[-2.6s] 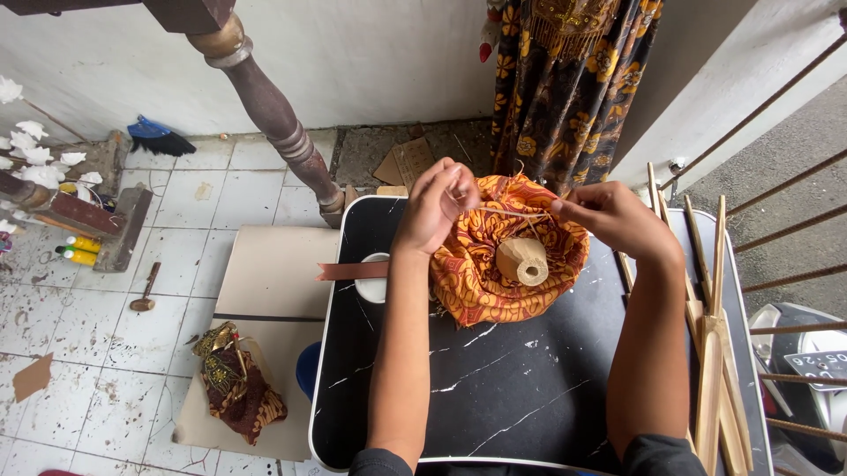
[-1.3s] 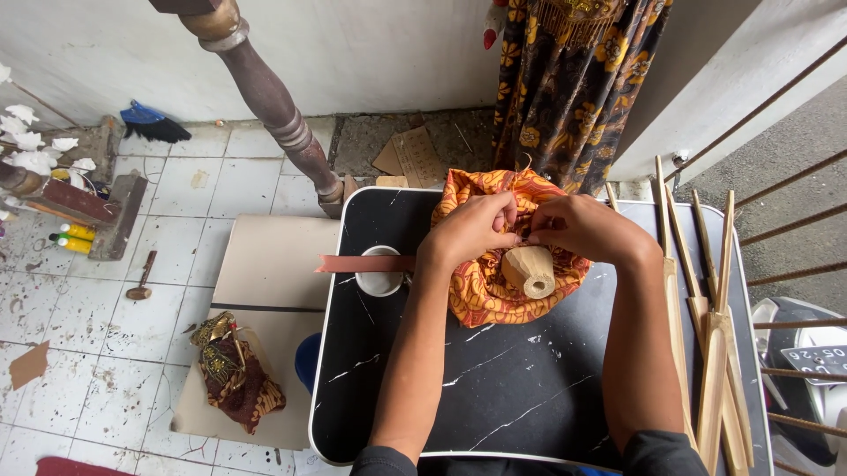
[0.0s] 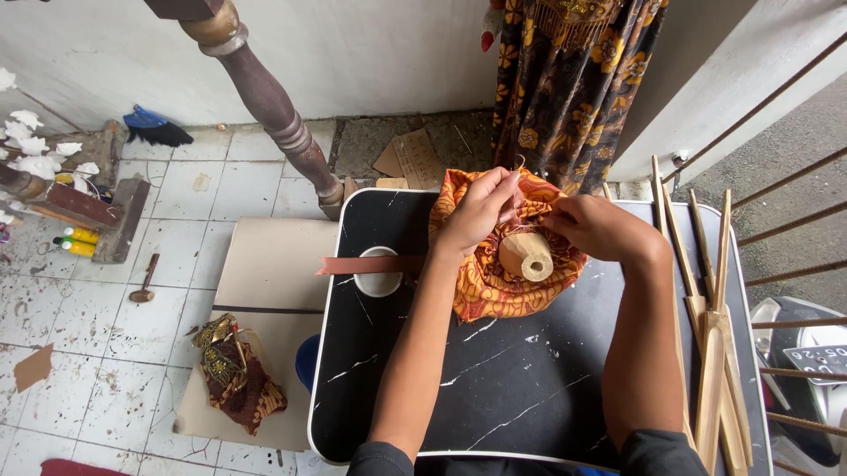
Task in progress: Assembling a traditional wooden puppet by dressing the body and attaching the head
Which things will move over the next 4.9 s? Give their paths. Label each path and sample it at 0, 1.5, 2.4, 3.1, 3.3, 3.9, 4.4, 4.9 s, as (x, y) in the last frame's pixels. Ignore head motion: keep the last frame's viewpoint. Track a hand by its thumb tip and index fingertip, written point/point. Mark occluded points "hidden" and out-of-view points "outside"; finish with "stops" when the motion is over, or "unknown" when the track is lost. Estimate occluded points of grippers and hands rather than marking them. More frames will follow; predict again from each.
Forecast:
left hand: (517, 175)/(518, 192) (501, 173)/(501, 190) (514, 195)/(515, 181) (523, 203)/(521, 190) (520, 205)/(516, 192) (522, 204)/(515, 193) (513, 199)/(518, 184) (513, 197)/(513, 182)
right hand: (549, 223)/(556, 234) (541, 182)/(544, 201) (534, 198)/(527, 189) (521, 198)/(522, 193) (526, 204)/(525, 197) (519, 205)/(517, 197) (529, 186)/(523, 192) (526, 209)/(522, 208)

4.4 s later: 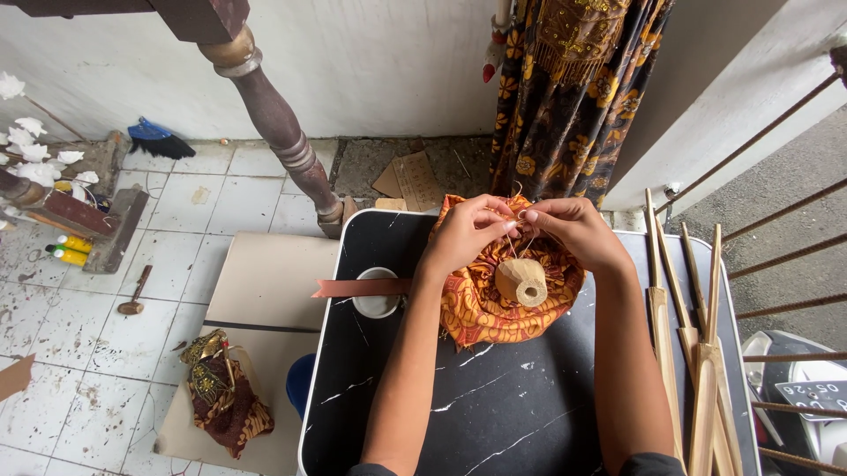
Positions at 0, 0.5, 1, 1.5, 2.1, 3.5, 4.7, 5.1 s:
left hand: (508, 228)/(513, 214) (508, 225)/(509, 211) (510, 222)/(512, 215) (509, 222)/(516, 217) (513, 223)/(520, 227) (515, 225)/(517, 228) (503, 250)/(495, 260) (493, 252)/(488, 262)
right hand: (524, 216)/(518, 222) (520, 238)/(516, 237) (525, 236)/(522, 229) (527, 233)/(522, 228) (524, 231)/(521, 227) (522, 237)/(529, 236) (536, 239)/(538, 228) (526, 248)/(526, 246)

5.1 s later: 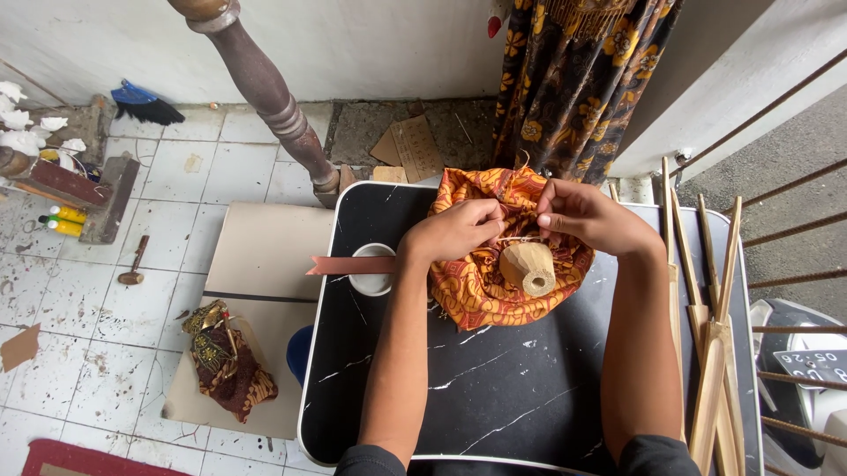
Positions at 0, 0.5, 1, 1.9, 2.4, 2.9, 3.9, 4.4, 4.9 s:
wooden puppet body in orange batik skirt: (512, 251) (511, 250) (515, 251) (517, 252) (519, 274) (516, 233) (509, 240) (511, 241) (525, 242)
left hand: (500, 228)/(494, 238) (493, 225)/(482, 238) (489, 224)/(489, 227) (502, 233)/(491, 192) (507, 226)/(474, 243) (505, 237)/(492, 176) (511, 245)/(487, 178) (513, 219)/(487, 179) (530, 200)/(518, 133)
right hand: (535, 223)/(536, 221) (541, 230)/(542, 229) (552, 220)/(548, 219) (530, 233)/(538, 186) (539, 243)/(555, 222) (552, 218)/(551, 175) (538, 218)/(548, 198) (548, 233)/(547, 195) (537, 249)/(537, 157)

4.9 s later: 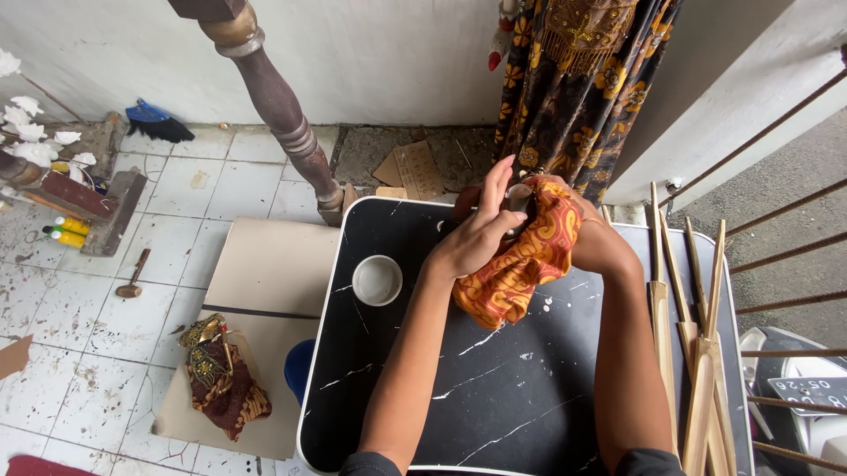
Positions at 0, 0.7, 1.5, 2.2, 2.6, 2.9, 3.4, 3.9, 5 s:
wooden puppet body in orange batik skirt: (520, 251) (530, 251) (545, 243) (561, 235) (525, 259) (525, 272) (525, 287) (536, 284) (563, 291)
left hand: (525, 211)/(515, 152) (495, 223)/(516, 188) (512, 217)/(507, 187) (511, 224)/(513, 203) (464, 242)/(470, 245) (466, 258)/(487, 254) (503, 293)/(502, 234) (517, 249)/(512, 239) (535, 227)/(527, 234)
right hand: (531, 259)/(532, 174) (575, 271)/(558, 163) (572, 220)/(580, 183) (596, 205)/(594, 177) (540, 241)/(528, 220) (562, 256)/(535, 214) (539, 314)/(534, 231) (571, 264)/(554, 228) (595, 357)/(592, 257)

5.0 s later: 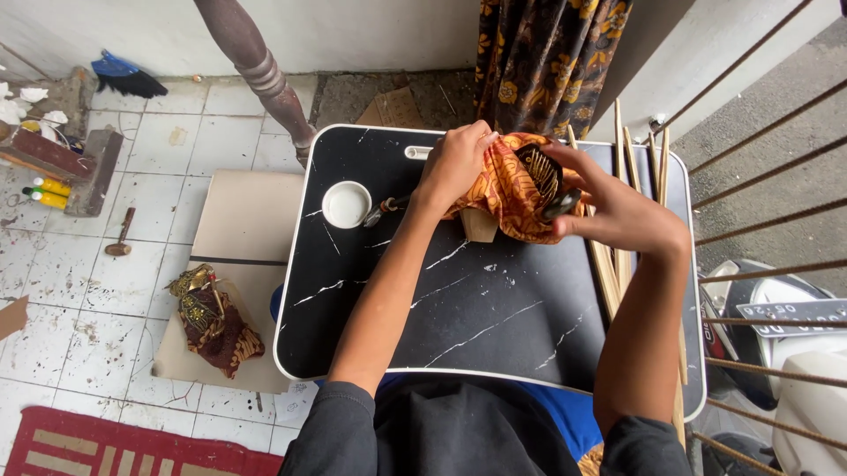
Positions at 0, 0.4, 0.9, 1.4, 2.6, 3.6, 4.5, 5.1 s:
wooden puppet body in orange batik skirt: (516, 188) (518, 185) (515, 193) (515, 178) (532, 176) stops
left hand: (496, 135)/(489, 145) (483, 142)/(489, 144) (506, 241)/(521, 143) (492, 165)/(523, 137) (532, 89)/(532, 81) outside unknown
right hand: (538, 238)/(542, 149) (554, 155)/(573, 130) (534, 239)/(524, 165) (532, 194)/(531, 147) (591, 112)/(606, 85) unknown

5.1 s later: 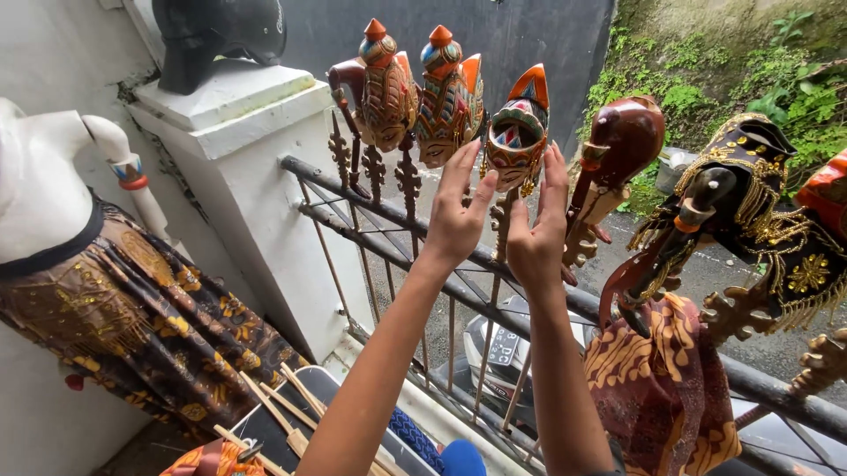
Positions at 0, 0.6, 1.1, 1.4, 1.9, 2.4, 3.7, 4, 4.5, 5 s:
painted puppet head with open crown and orange crest: (517, 132) (521, 125) (499, 122) (385, 176) (12, 409) outside outside outside outside outside
left hand: (494, 170)/(480, 137) (499, 143)/(491, 115) (475, 157)/(456, 114) (364, 226)/(337, 174) (3, 465)/outside outside outside outside outside outside
right hand: (519, 203)/(550, 148) (525, 177)/(553, 134) (504, 187)/(538, 137) (403, 244)/(427, 186) (67, 462)/(84, 368) outside outside outside outside outside

